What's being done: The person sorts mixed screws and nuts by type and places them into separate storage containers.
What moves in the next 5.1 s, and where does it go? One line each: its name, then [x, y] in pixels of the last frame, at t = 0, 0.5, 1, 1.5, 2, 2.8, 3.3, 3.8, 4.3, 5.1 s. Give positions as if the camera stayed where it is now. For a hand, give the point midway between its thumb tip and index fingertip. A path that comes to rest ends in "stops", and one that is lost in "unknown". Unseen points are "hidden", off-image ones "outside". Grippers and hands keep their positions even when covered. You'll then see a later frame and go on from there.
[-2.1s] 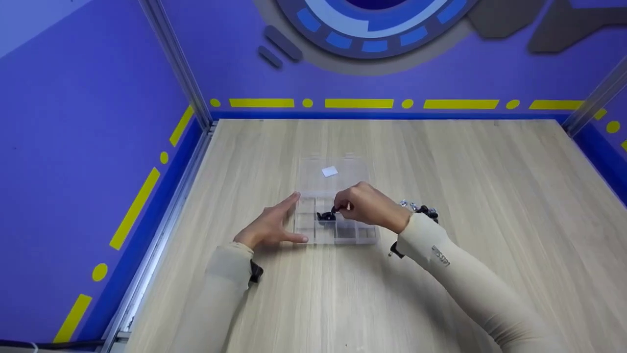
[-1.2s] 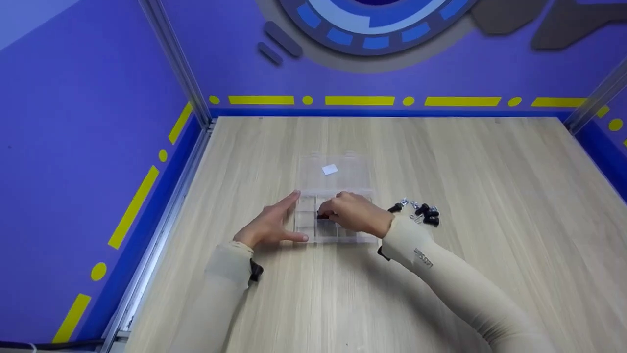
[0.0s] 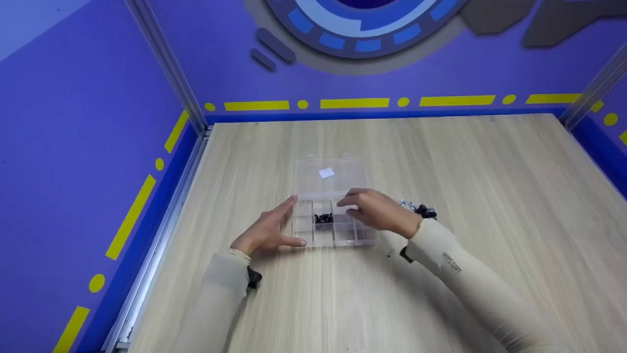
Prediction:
small silver nut: [402, 202] [402, 202] [402, 202] [398, 201] [398, 201] [398, 201] [398, 195] [391, 193] [373, 193] [347, 196]
right hand: [347, 213] [402, 204] [405, 206] [402, 206] [402, 205] [402, 206] [400, 200] [395, 196] [377, 197] [353, 201]

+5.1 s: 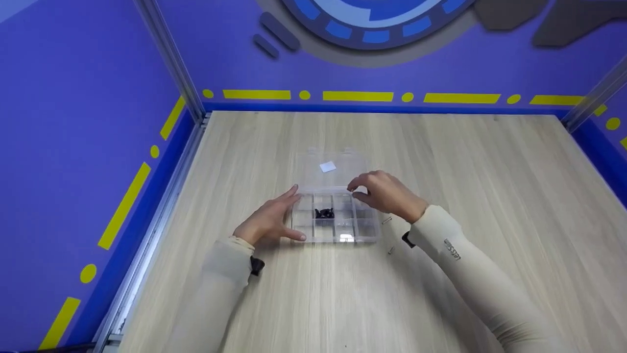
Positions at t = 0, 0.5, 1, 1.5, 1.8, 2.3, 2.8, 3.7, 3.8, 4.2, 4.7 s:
small silver nut: [350, 191] [342, 199] [339, 203] stops
right hand: [355, 197] [347, 208] [344, 212] [343, 212] [344, 212] [358, 199] [386, 194] [405, 206] stops

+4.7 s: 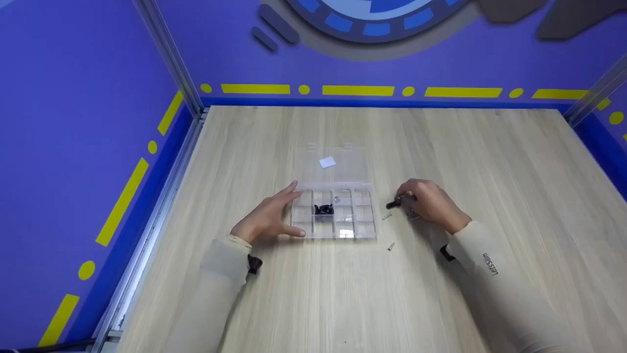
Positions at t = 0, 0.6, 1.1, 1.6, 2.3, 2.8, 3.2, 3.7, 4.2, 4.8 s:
small silver nut: [400, 197] [399, 199] [401, 198] [386, 195] [357, 192] [347, 194] [344, 196] [339, 198] hidden hidden
right hand: [403, 202] [402, 203] [405, 204] [390, 201] [361, 198] [351, 199] [347, 201] [343, 207] [342, 209] [347, 201]

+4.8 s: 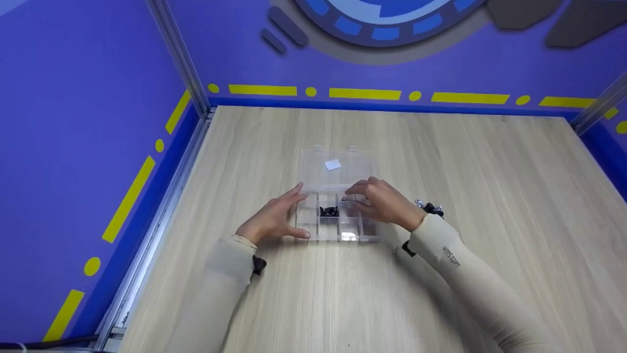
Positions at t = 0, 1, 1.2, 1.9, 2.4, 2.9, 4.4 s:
small silver nut: hidden [419, 202] [419, 203] [419, 203] [419, 201] [415, 199] [381, 196]
right hand: [352, 204] [421, 207] [422, 209] [422, 208] [423, 208] [420, 205] [384, 200]

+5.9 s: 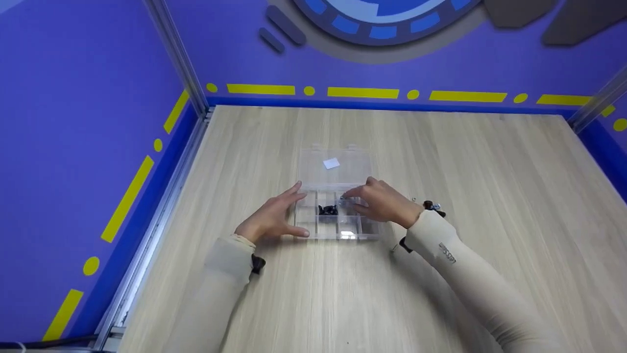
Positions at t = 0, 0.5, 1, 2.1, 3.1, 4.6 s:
right hand: [351, 207] [351, 207] [350, 208] [419, 194] [437, 208] [437, 200]

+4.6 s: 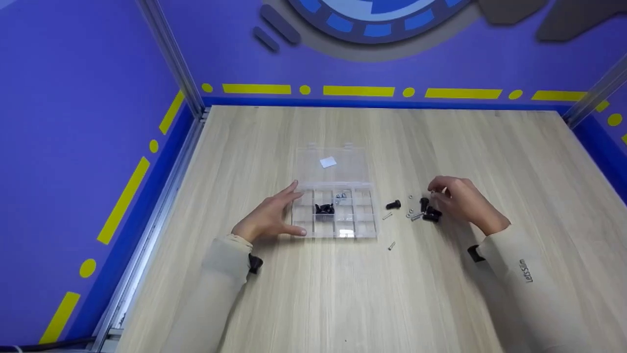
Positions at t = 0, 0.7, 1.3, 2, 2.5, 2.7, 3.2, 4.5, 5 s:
small silver nut: [430, 191] [415, 185] [390, 180] [366, 177] [354, 186] [351, 188] [345, 192] [343, 195] hidden
right hand: [433, 197] [418, 190] [394, 186] [369, 182] [358, 191] [355, 193] [349, 197] [346, 205] [346, 206]

